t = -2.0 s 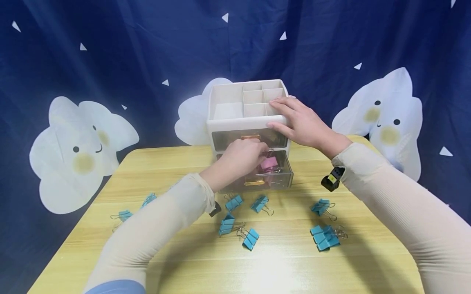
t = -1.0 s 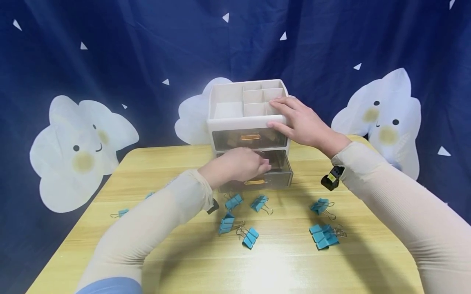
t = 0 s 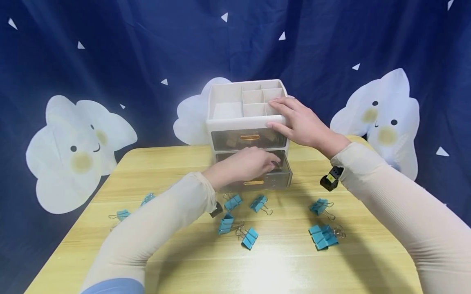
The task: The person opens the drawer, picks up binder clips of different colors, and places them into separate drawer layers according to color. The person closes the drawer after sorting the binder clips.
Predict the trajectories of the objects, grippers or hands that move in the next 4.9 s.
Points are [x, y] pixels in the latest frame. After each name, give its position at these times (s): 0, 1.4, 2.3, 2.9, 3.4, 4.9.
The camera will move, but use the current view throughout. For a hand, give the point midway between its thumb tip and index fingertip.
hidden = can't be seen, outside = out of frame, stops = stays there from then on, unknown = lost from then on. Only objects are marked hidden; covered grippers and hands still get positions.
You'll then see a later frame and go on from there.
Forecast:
translucent drawer with pink clips: [255, 175] [255, 175] [254, 173] [253, 171] [252, 165] [251, 159]
left hand: [276, 166] [239, 167] [251, 187] [251, 177] [250, 168] unknown

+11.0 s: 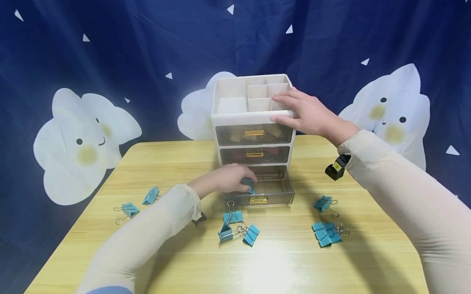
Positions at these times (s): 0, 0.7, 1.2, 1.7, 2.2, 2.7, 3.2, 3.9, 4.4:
blue binder clip: [226, 234] [226, 234] [226, 234] [226, 233] [227, 225] [221, 222] [235, 194] [255, 185] [263, 187]
blue binder clip: [251, 235] [251, 235] [251, 235] [251, 235] [242, 229] [251, 233] stops
left hand: [252, 186] [243, 213] [228, 235] [226, 237] [227, 230] [225, 226] [239, 197] [259, 187] [261, 189]

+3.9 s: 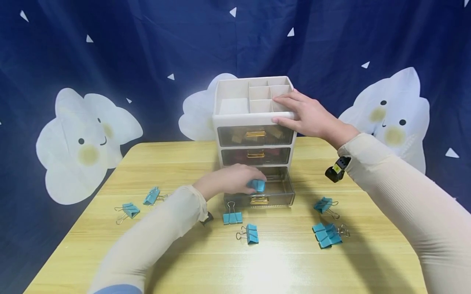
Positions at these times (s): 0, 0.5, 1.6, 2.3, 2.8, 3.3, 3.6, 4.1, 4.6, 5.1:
blue binder clip: [233, 218] [233, 218] [237, 219] [227, 223] [221, 225] [220, 224] [222, 223] [228, 211] [237, 186] [243, 183]
left hand: [260, 188] [262, 190] [233, 222] [223, 226] [221, 229] [220, 226] [221, 226] [228, 213] [237, 187] [243, 185]

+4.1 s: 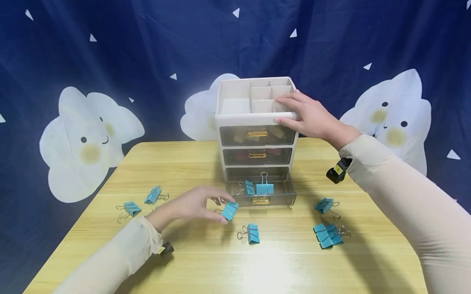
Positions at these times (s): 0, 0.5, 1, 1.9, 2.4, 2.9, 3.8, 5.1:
blue binder clip: [230, 211] [239, 185] [245, 183] [246, 187] stops
blue binder clip: [254, 234] [254, 234] [254, 234] [254, 234] [254, 234] [253, 233] [256, 225] [273, 183]
left hand: [229, 212] [239, 187] [245, 185] [243, 194] [246, 215] [254, 231] [258, 227] [273, 185]

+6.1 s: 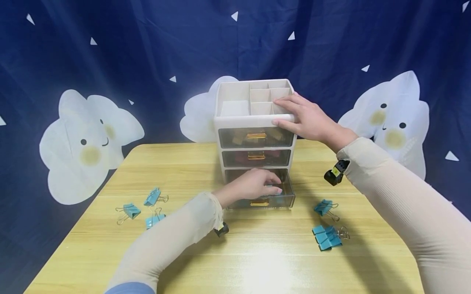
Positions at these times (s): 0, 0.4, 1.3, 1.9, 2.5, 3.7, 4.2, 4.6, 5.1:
blue binder clip: [152, 197] [152, 197] [152, 197] [152, 197] [152, 197] [151, 195] [155, 194] [153, 187] [176, 181]
left hand: [280, 188] [271, 186] [218, 190] [189, 189] [172, 192] [155, 195] [157, 193] [156, 186] [179, 181]

